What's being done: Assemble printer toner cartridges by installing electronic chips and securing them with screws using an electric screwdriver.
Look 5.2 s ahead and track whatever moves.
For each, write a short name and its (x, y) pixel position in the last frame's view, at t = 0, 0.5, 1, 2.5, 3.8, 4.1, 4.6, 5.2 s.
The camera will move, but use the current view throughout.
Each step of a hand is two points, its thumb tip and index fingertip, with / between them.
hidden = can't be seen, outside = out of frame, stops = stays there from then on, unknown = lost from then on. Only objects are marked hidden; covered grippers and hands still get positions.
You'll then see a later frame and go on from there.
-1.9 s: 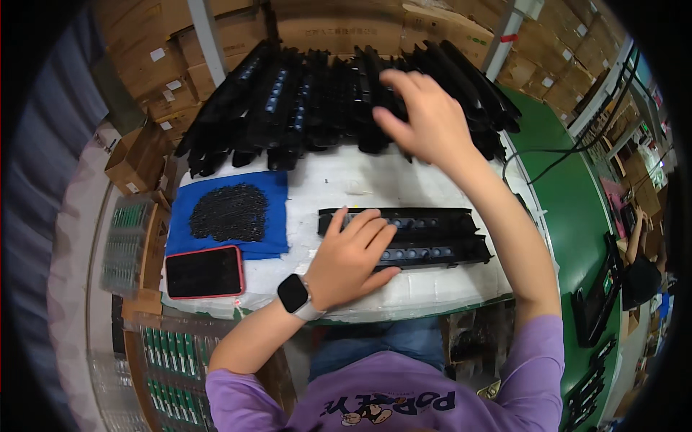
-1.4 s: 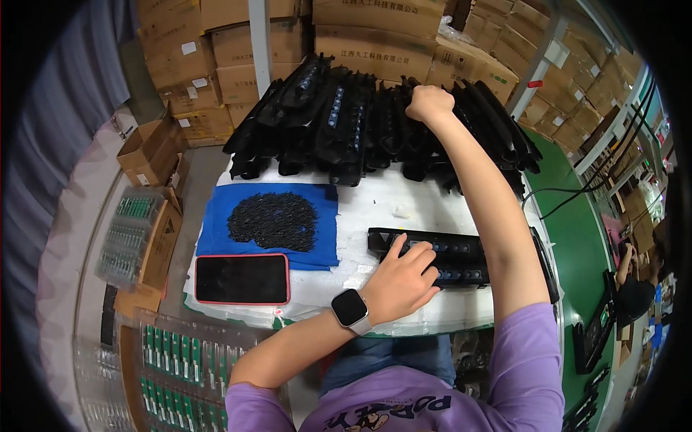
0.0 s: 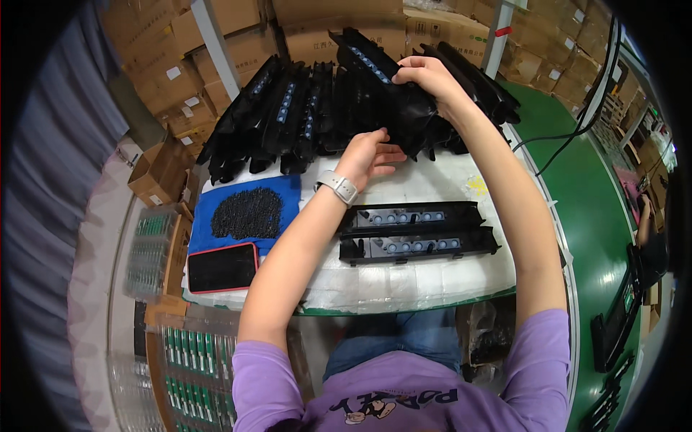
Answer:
black plastic housing with blue buttons: hidden (356, 84) (341, 89) (392, 297) (411, 274) (418, 252) (413, 248) (413, 248)
black plastic housing with blue buttons: (384, 78) (368, 58) (352, 58) (459, 206) (496, 206) (500, 207) (442, 293) (422, 267)
black plastic housing with blue buttons: hidden hidden (382, 152) (382, 152) (382, 152) (382, 152) (382, 152) (385, 137)
left hand: (386, 129)/(393, 137) (353, 91)/(369, 93) (332, 85)/(349, 83) (373, 305)/(380, 294) (394, 295)/(398, 278) (404, 269)/(409, 252) (332, 281)/(333, 266) (386, 306)/(383, 269)
right hand: (396, 78)/(395, 74) (392, 73)/(383, 67) (382, 82)/(371, 77) (498, 228)/(491, 210) (528, 236)/(523, 213) (536, 233)/(531, 212) (487, 281)/(481, 268) (417, 137)/(402, 129)

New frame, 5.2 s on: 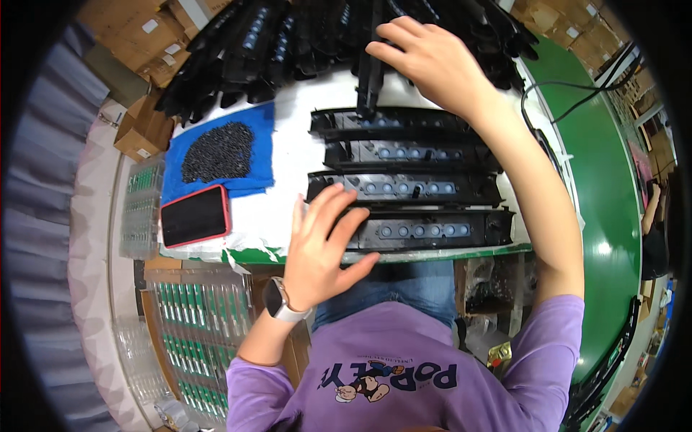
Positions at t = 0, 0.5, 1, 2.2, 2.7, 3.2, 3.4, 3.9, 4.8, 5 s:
black plastic housing with blue buttons: (371, 59) (384, 48) (446, 59) hidden hidden hidden hidden hidden hidden hidden
green circuit board strip: hidden hidden hidden hidden (204, 299) (202, 299) (216, 304) (186, 299) (176, 294) (181, 292)
left hand: (370, 256)/(365, 213) (376, 253)/(366, 211) (389, 225)/(372, 177) (276, 278)/(268, 269) (212, 308)/(191, 304) (208, 310)/(204, 311) (206, 310)/(199, 308) (186, 313)/(182, 311) (180, 312)/(176, 309) (186, 309)/(176, 303)
right hand: (408, 58)/(389, 48) (411, 55)/(399, 45) (477, 74)/(461, 57) (402, 260)/(395, 238) (316, 330)/(292, 331) (319, 335)/(299, 336) (319, 337)/(302, 337) (321, 335)/(304, 334) (316, 339)/(302, 337) (314, 341)/(302, 339)

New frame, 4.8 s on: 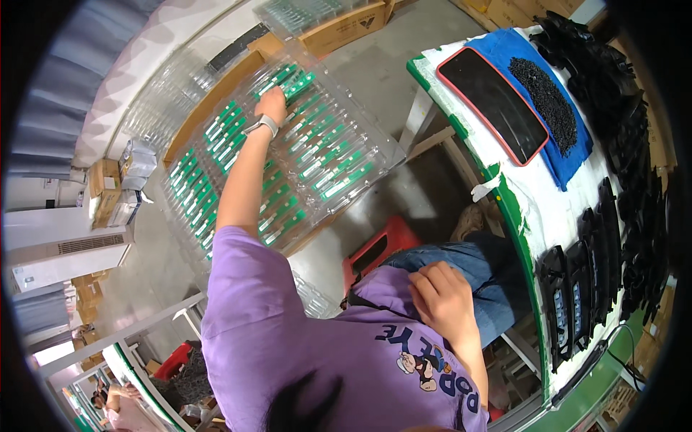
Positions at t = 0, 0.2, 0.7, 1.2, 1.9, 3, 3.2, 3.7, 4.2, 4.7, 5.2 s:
green circuit board strip: hidden hidden hidden hidden hidden (603, 301) (612, 311) (605, 320) (621, 243) (613, 240) (612, 240)
green circuit board strip: hidden hidden hidden hidden hidden (604, 278) (611, 293) (598, 302) (595, 231) (585, 254) (583, 256)
green circuit board strip: hidden hidden hidden hidden hidden hidden (618, 293) (609, 297) (606, 224) (596, 238) (594, 236)
green circuit board strip: hidden hidden hidden hidden hidden hidden (620, 286) (610, 290) (607, 212) (599, 219) (599, 221)
green circuit board strip: (294, 86) (301, 91) (300, 94) (286, 78) (279, 83) (606, 264) (628, 264) (617, 274) (607, 201) (601, 209) (595, 216)
left hand: (276, 102)/(276, 97) (284, 106)/(283, 93) (281, 105)/(281, 99) (275, 94)/(271, 90) (264, 99)/(264, 88) (593, 309)/(590, 299) (610, 312)/(599, 314) (606, 312)/(591, 318) (603, 248)/(598, 240) (592, 254)/(594, 244) (590, 255)/(589, 246)
right hand: (418, 290)/(418, 279) (413, 288)/(413, 278) (409, 288)/(409, 279) (410, 287)/(411, 278) (400, 283)/(406, 277) (590, 324)/(605, 329) (600, 322)/(616, 326) (600, 332)/(618, 328) (624, 250)/(624, 248) (616, 250)/(617, 248) (615, 249)/(616, 250)

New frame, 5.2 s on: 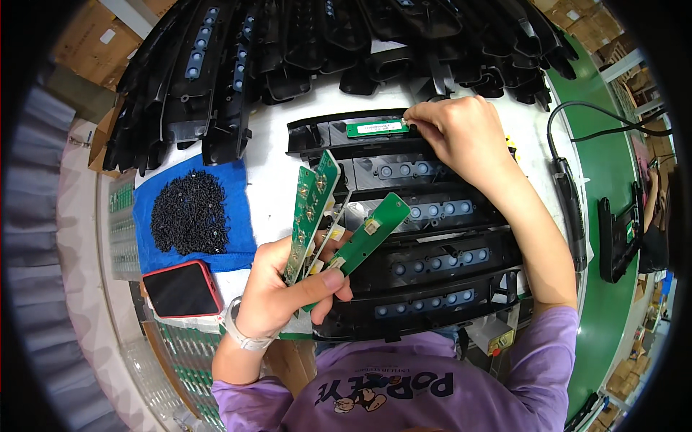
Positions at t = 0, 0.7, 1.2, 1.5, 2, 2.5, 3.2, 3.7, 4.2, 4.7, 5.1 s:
green circuit board strip: (359, 248) (347, 229) (366, 285) (439, 148) (430, 158) (429, 167) stops
green circuit board strip: (328, 238) (324, 219) (340, 242) (292, 207) (321, 210) (311, 209) (313, 229) (443, 182) (419, 208) (416, 209) (419, 217)
green circuit board strip: (314, 214) (312, 198) (337, 217) (273, 175) (295, 184) (287, 190) (306, 199) (288, 187) (282, 178) (280, 177) (303, 222)
green circuit board strip: (301, 225) (297, 228) (317, 240) (263, 199) (281, 222) (282, 240) (290, 257) (308, 247) (304, 243) (294, 234) (286, 190)
left hand: (337, 276)/(346, 240) (326, 254)/(332, 223) (332, 288)/(353, 251) (285, 229)/(300, 185) (305, 242)/(307, 205) (284, 235)/(310, 208) (285, 246)/(326, 233) (306, 237)/(330, 226) (300, 226)/(309, 186) (284, 221)/(300, 189) (280, 224)/(308, 221)
right hand: (417, 122)/(420, 118) (420, 187)/(401, 172) (404, 284)/(407, 276) (457, 147)/(462, 145) (446, 155)/(451, 152) (450, 158)/(449, 153) (353, 281)/(322, 269) (462, 181)/(461, 169) (439, 209)/(440, 203) (439, 207)/(438, 202) (439, 204)/(432, 198)

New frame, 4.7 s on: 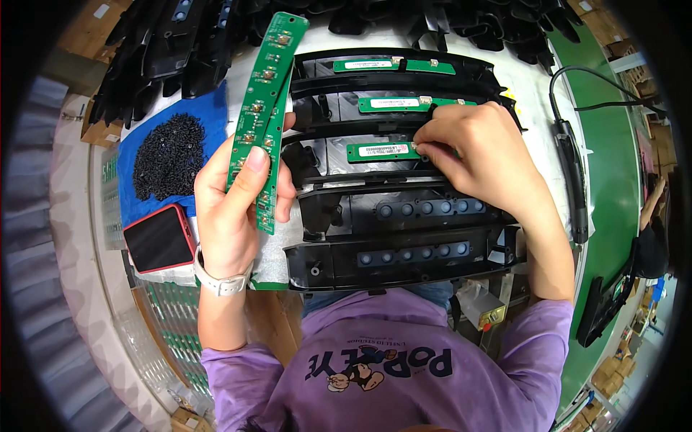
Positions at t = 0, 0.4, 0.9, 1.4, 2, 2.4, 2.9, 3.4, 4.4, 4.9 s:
green circuit board strip: (261, 106) (282, 152) (267, 179) (412, 236) (413, 254) stops
green circuit board strip: (270, 162) (263, 112) (262, 115) (262, 119) (274, 122) (319, 117) (384, 261) (431, 307) (430, 208) (435, 208)
left hand: (258, 143)/(281, 118) (254, 148)/(285, 146) (253, 162)/(288, 184) (246, 141)/(293, 143) (255, 147)/(302, 152) (306, 164)/(319, 157) (331, 240)/(363, 218) (380, 276)/(397, 253) (162, 142)/(157, 140) (176, 128)/(191, 119)
right hand: (433, 147)/(433, 143) (432, 137)/(425, 130) (315, 193)/(330, 176) (443, 242)/(440, 233) (434, 254)/(442, 252) (444, 257)/(448, 250) (426, 259)/(414, 244) (430, 299)/(410, 277) (443, 213)/(457, 209) (570, 178)/(587, 164)

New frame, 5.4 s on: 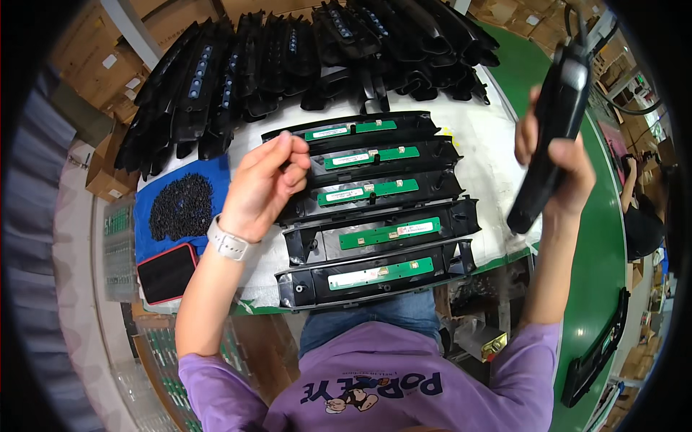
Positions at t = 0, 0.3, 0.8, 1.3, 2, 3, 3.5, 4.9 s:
black electric screwdriver: (551, 135) (467, 38) (413, 51) (406, 35) (385, 44) (397, 60) (419, 57) (450, 61)
left hand: (286, 137)/(305, 145) (342, 128)/(359, 135) (341, 156)/(347, 152) (338, 131)/(335, 126) (326, 140)/(336, 136) (325, 137)/(343, 142) (338, 147)/(352, 149) (358, 162)/(360, 156)
right hand: (559, 149)/(526, 95) outside outside (377, 19)/(380, 30) (349, 40)/(362, 51) (481, 41)/(414, 17) (520, 32)/(458, 2) (429, 59)/(407, 54)

